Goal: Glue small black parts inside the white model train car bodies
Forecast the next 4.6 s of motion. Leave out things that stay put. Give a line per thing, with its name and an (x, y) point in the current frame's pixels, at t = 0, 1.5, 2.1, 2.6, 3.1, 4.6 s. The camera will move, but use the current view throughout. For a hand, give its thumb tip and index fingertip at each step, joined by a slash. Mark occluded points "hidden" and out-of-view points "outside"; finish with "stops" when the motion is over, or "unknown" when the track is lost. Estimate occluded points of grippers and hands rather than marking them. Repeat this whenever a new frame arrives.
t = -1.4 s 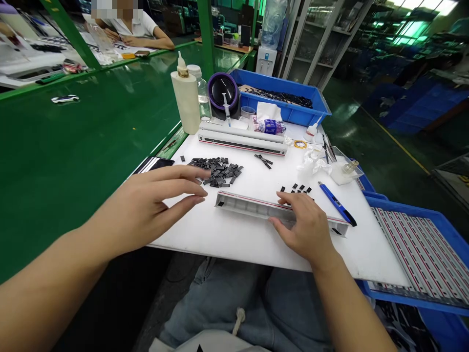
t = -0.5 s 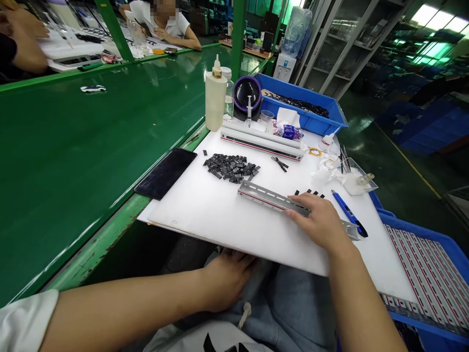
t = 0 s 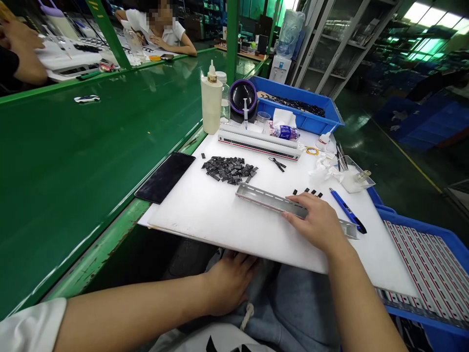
white model train car body with red stripe: (293, 209) (249, 196) (238, 190) (238, 190) (238, 190) (222, 204)
small black rectangular part: hidden hidden (324, 204) (324, 202) (324, 200) (282, 197)
left hand: (254, 298)/(262, 262) (264, 296)/(275, 267) (265, 299)/(262, 282) (266, 294)/(263, 290) (309, 260)/(333, 248) (260, 210)/(267, 205)
right hand: (285, 211)/(286, 200) (262, 188)/(261, 195) (330, 200)/(320, 203) (329, 205)/(326, 205) (332, 204)/(328, 206) (288, 202)/(282, 205)

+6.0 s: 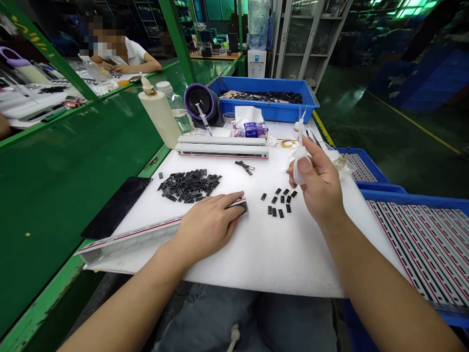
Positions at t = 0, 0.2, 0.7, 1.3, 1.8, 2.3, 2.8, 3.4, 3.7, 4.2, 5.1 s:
small white glue bottle with long nozzle: (300, 164) (309, 173) (295, 189) (275, 203) (273, 203) (273, 203) (274, 202) (276, 202) (276, 202) (333, 154) (287, 173)
right hand: (300, 159)/(298, 141) (307, 165)/(298, 160) (283, 182)/(276, 193) (256, 200)/(256, 205) (254, 201)/(253, 204) (255, 201)/(253, 205) (256, 199)/(254, 203) (257, 200)/(257, 204) (257, 199)/(256, 205) (333, 148)/(321, 147) (349, 145)/(351, 138)

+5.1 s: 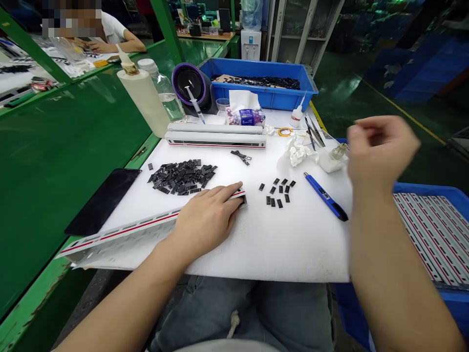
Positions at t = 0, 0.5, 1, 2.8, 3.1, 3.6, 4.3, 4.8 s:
thin metal applicator needle: hidden (339, 141) (366, 134) hidden (356, 140) (346, 147) (281, 170) (249, 194)
right hand: (351, 131)/(353, 124) (349, 139)/(348, 137) (386, 127)/(374, 119) unknown

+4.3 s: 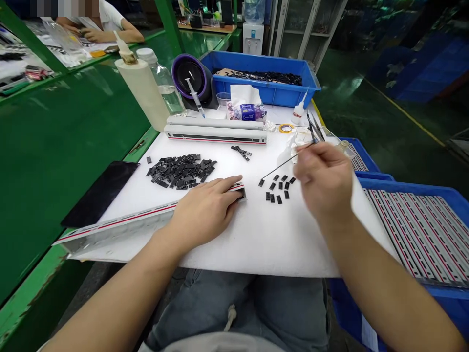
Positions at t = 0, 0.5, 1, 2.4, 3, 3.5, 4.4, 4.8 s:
white model train car body with red stripe: (154, 222) (155, 221) (156, 222) (163, 211) (164, 213) (206, 213) (247, 216) (238, 219)
thin metal applicator needle: (282, 165) (250, 189) (250, 189) hidden hidden hidden hidden hidden
small black rectangular part: (242, 194) (243, 194) (243, 194) (239, 181) (239, 182) (285, 206) (309, 225) (290, 234)
small black rectangular part: (292, 180) hidden hidden (293, 179) (294, 179) (314, 157) (293, 159) hidden
left hand: (239, 203)/(242, 198) (239, 202)/(244, 196) (239, 203)/(244, 196) (240, 193)/(241, 193) (241, 196)/(242, 195) (274, 214)/(280, 205) (169, 240)/(171, 202) (177, 228)/(181, 199)
right hand: (277, 165)/(278, 159) (252, 186)/(251, 186) (252, 186)/(251, 188) (297, 179)/(294, 180) (300, 181)/(292, 179) (315, 159)/(312, 160) (291, 166)/(293, 163) (178, 237)/(171, 237)

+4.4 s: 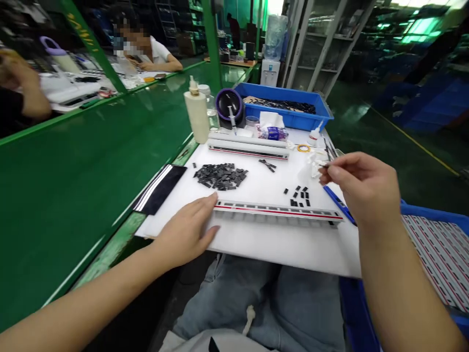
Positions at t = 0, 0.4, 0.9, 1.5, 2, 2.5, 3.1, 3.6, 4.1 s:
white model train car body with red stripe: (277, 213) (275, 212) (275, 214) (278, 211) (275, 209) (280, 207) (282, 203) (280, 204) (278, 204)
small white glue bottle with long nozzle: (308, 168) (308, 168) (308, 168) (308, 168) (307, 167) (255, 166) (266, 159) (266, 165) (274, 160)
small black rectangular part: (331, 222) (320, 222) hidden hidden (330, 219) (320, 213) (321, 209) hidden hidden
left hand: (215, 226)/(219, 197) (220, 218)/(225, 195) (215, 220)/(223, 204) (223, 219)/(219, 215) (224, 212)/(224, 208) (224, 210)/(222, 209) (229, 207)/(224, 205) (227, 209)/(223, 204) (212, 204)/(219, 205)
right hand: (321, 173)/(322, 171) (229, 222)/(222, 222) (252, 223)/(242, 213) (259, 212)/(253, 200) (301, 174)/(307, 163) (254, 152)/(249, 146) (264, 153)/(260, 158) (267, 151)/(259, 165) (281, 141)/(266, 160)

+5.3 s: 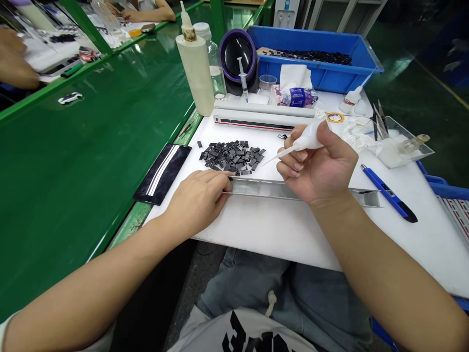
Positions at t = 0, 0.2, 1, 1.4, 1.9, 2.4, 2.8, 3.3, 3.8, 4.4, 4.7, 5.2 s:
white model train car body with red stripe: (302, 192) (302, 193) (312, 198) stops
small white glue bottle with long nozzle: (311, 136) (313, 136) (310, 141) (282, 172) (263, 180) (260, 180) (260, 179) stops
left hand: (223, 191)/(227, 196) (222, 190)/(228, 195) (229, 198)/(236, 193) (244, 198)/(236, 193) (243, 197)/(238, 191) (242, 196)/(237, 190) (242, 196)/(237, 192) stops
right hand: (337, 103)/(300, 136) (336, 103)/(302, 137) (319, 120)/(293, 147) (260, 168)/(258, 181) (238, 177)/(247, 189) (233, 180)/(245, 190) (236, 177)/(246, 192) (234, 179)/(245, 189) (237, 177)/(248, 191) stops

